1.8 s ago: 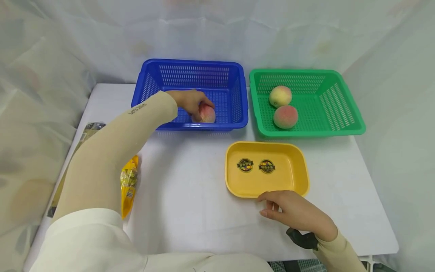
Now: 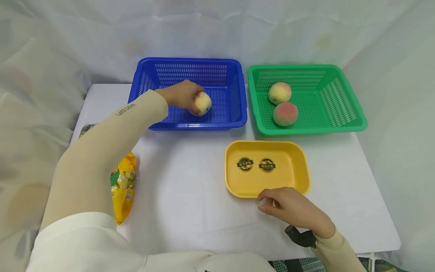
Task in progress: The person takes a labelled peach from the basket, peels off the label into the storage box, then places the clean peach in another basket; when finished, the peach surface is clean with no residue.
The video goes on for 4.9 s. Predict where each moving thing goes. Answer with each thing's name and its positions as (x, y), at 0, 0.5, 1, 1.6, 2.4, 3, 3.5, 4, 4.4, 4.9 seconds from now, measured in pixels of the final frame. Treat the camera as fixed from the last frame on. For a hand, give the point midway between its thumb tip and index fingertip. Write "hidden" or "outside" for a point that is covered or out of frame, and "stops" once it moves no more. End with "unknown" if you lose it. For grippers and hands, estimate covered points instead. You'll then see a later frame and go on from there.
yellow-pink peach: (200, 103) (193, 91) (199, 100) (229, 139) (241, 158) (239, 162) (239, 162) (240, 162) (241, 161) (244, 158)
dark green and gold sticker label: hidden hidden hidden (242, 136) (255, 155) (250, 159) (249, 157) (252, 155) (256, 156) (264, 158)
left hand: (198, 105) (192, 91) (195, 89) (220, 122) (236, 145) (233, 150) (231, 150) (232, 150) (235, 148) (240, 144)
right hand: (254, 207) (254, 207) (254, 203) (258, 191) (246, 159) (244, 164) (247, 164) (252, 162) (258, 161) (267, 159)

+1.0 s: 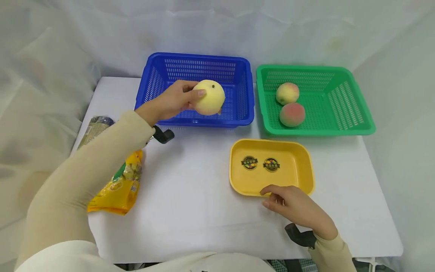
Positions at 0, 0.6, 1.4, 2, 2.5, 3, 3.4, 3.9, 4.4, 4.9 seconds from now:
yellow-pink peach: (208, 97) (236, 137) (247, 156) (245, 160) (245, 160) (246, 160) (247, 159) (250, 156) (245, 154) (243, 151)
dark green and gold sticker label: hidden (249, 134) (261, 154) (256, 158) (256, 156) (258, 154) (262, 155) (270, 157) (294, 151) (277, 170)
left hand: (205, 87) (227, 120) (242, 143) (239, 148) (238, 148) (238, 148) (242, 146) (247, 143) (242, 142) (238, 143)
right hand: (257, 201) (262, 189) (252, 157) (250, 162) (253, 162) (258, 160) (264, 160) (273, 158) (294, 155) (274, 170)

